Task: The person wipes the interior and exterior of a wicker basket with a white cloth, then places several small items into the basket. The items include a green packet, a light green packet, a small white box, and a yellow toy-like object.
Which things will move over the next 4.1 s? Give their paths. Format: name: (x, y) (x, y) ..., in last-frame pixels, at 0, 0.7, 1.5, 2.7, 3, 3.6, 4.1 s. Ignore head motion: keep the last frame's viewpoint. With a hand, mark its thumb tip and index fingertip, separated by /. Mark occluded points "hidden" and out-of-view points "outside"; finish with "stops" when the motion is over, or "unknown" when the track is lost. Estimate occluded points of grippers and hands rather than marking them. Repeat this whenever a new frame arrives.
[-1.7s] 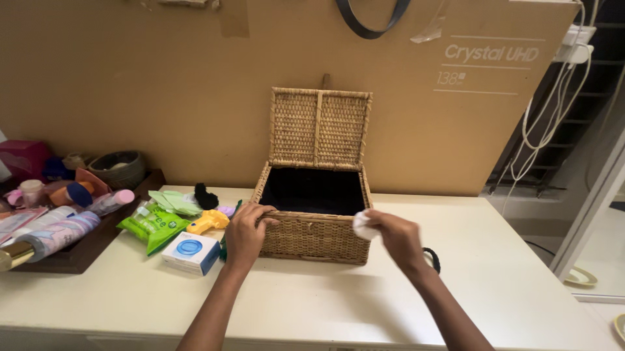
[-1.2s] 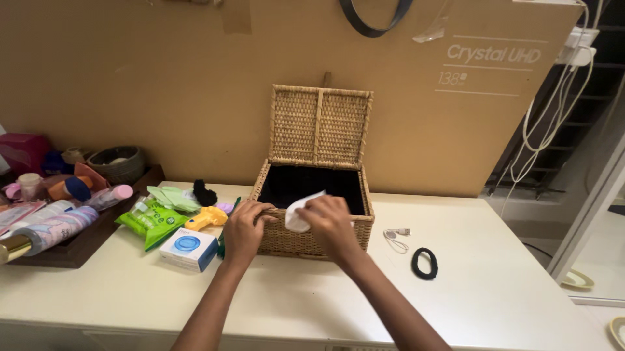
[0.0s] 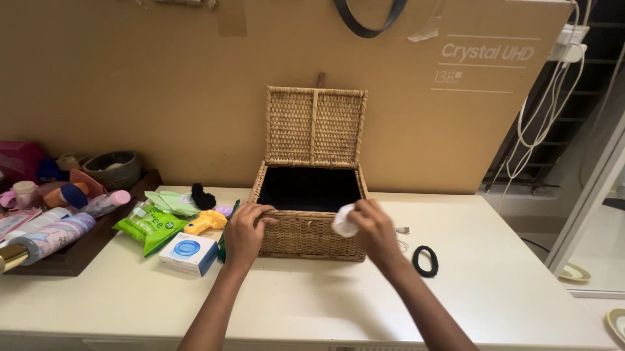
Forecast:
white cloth: (345, 221) (320, 218) (281, 216) (311, 204) (276, 204) (348, 219) (318, 210)
right hand: (353, 218)/(351, 216) (331, 223)/(327, 214) (290, 222)/(285, 212) (321, 202)/(316, 192) (290, 205)/(285, 202) (360, 214)/(354, 210) (329, 210)/(319, 201)

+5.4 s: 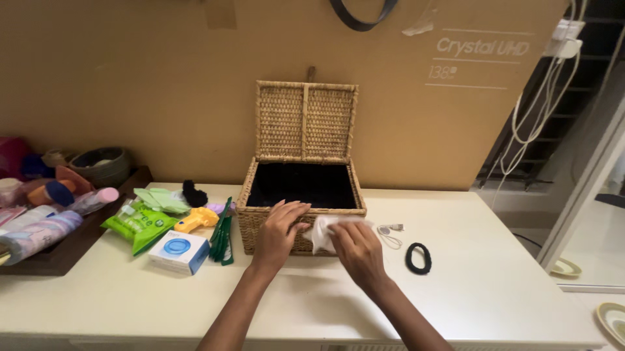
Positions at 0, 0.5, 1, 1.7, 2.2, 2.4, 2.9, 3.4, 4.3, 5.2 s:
white cloth: (325, 233) (313, 257) (304, 257) (299, 261) (314, 253) (311, 249) (322, 256) (323, 264) (335, 268) (304, 264)
left hand: (306, 224)/(307, 205) (293, 220)/(305, 205) (294, 219)/(305, 205) (296, 218)/(306, 204) (296, 218)/(305, 204) (297, 219)/(305, 204) (295, 219)/(305, 205) (293, 219)/(306, 205) (298, 220)/(306, 204) (281, 305)/(281, 306)
right hand: (334, 236)/(335, 228) (323, 254)/(320, 250) (314, 251)/(307, 246) (312, 259)/(307, 255) (322, 251)/(320, 249) (323, 250)/(321, 249) (332, 256)/(329, 255) (336, 254)/(333, 259) (347, 260)/(341, 258) (435, 292)/(429, 313)

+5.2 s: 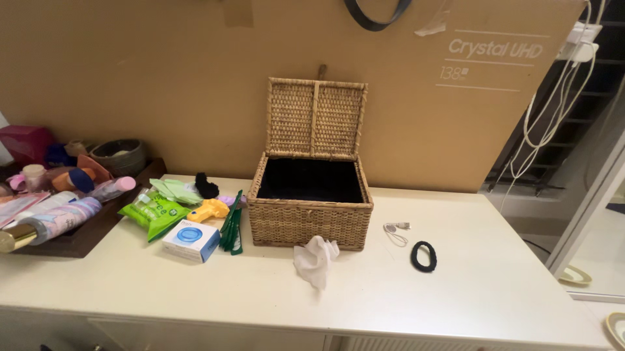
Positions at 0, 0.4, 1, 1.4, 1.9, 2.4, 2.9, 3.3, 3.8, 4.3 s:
white USB cable: (395, 232) (395, 232) (388, 226) (397, 210) (327, 167) (277, 193) hidden hidden hidden hidden
left hand: (291, 295)/(290, 296) (295, 285)/(293, 284) (299, 218)/(294, 213) (289, 213)/(285, 211) (257, 199)/(252, 195) (250, 196)/(247, 194) (250, 195)/(248, 193) (242, 196)/(241, 191) (168, 225)/(159, 222) (153, 224)/(145, 238)
right hand: (442, 290)/(435, 311) (468, 283)/(449, 295) (385, 237)/(383, 218) (395, 216)/(393, 208) (324, 162)/(312, 166) (274, 201)/(274, 199) (281, 214)/(276, 205) (264, 177)/(264, 177) (187, 239)/(191, 214) (187, 225)/(191, 213)

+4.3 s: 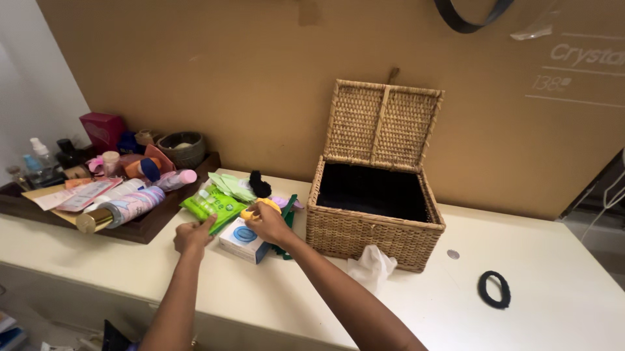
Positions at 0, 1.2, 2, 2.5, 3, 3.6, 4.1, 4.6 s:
bright green wipes packet: (214, 207) (304, 180) (322, 193) (392, 166) (420, 182) (396, 189) (407, 199) (401, 209)
left hand: (216, 216)/(208, 229) (294, 202)/(282, 196) (320, 174)/(313, 184) (342, 170)/(335, 174) (324, 194)/(313, 194) (324, 200)/(313, 199) stops
right hand: (248, 223)/(252, 210) (305, 177)/(308, 163) (324, 210)/(326, 168) (393, 184)/(404, 161) (425, 194)/(434, 173) (410, 204)/(401, 191) (390, 205)/(380, 192) (390, 232)/(375, 203)

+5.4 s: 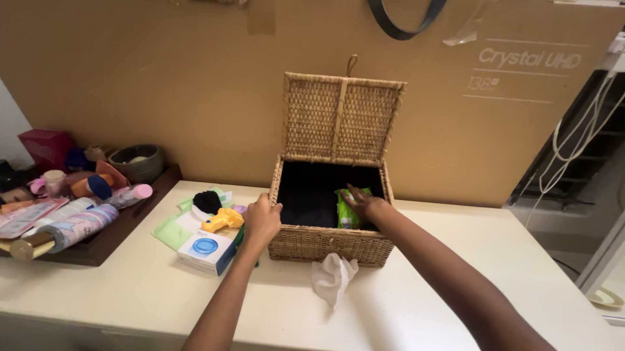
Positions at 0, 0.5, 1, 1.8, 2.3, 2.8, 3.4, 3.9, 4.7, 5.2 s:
light green packet with white patch: (178, 229) (178, 229) (178, 229) (176, 229) (177, 225) (176, 212) (223, 177) (257, 170) (277, 163) (277, 164)
light green packet with printed label: (202, 201) (202, 201) (202, 201) (202, 201) (202, 201) (202, 201) (202, 201) (202, 201) (202, 199) (175, 199)
left hand: (279, 203)/(269, 200) (279, 200)/(269, 199) (281, 198)/(270, 199) (167, 227)/(158, 223) (182, 233)/(142, 238) (180, 219)/(150, 220) (211, 180)/(212, 176) (203, 177)/(206, 180) (205, 216)/(177, 216) (163, 204)/(161, 205)
right hand: (357, 228)/(341, 193) (356, 218)/(337, 204) (336, 211)/(329, 199) (275, 193)/(271, 187) (250, 193)/(245, 187) (252, 194)/(249, 188) (270, 167)/(257, 168) (267, 172)/(268, 169) (284, 167)/(284, 164) (284, 166)/(285, 164)

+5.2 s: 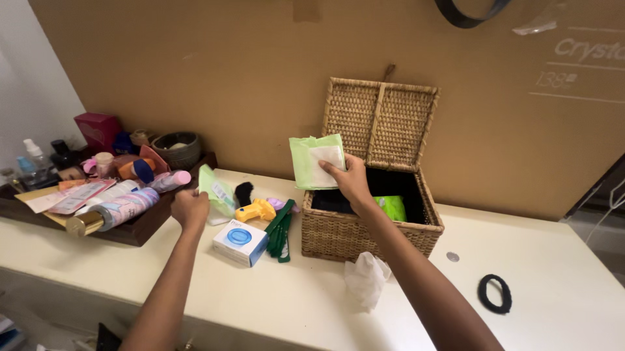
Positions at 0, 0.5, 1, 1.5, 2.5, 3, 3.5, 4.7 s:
light green packet with white patch: (317, 162) (327, 163) (322, 181) (313, 186) (357, 205) (357, 209) (357, 207) (357, 217)
light green packet with printed label: (216, 193) (267, 158) (330, 168) (333, 177) (357, 197) (357, 201) (359, 208) (359, 219)
left hand: (203, 193)/(201, 194) (232, 158)/(237, 156) (286, 175)/(291, 178) (293, 164)/(299, 170) (340, 199)/(331, 185) (345, 202)/(333, 186) (339, 207)/(323, 186) (341, 214)/(348, 203)
right hand: (323, 163)/(323, 161) (331, 165)/(332, 164) (354, 154)/(331, 157) (325, 166)/(319, 168) (354, 203)/(352, 187) (355, 207)/(358, 187) (353, 202)/(357, 176) (359, 239)/(360, 190)

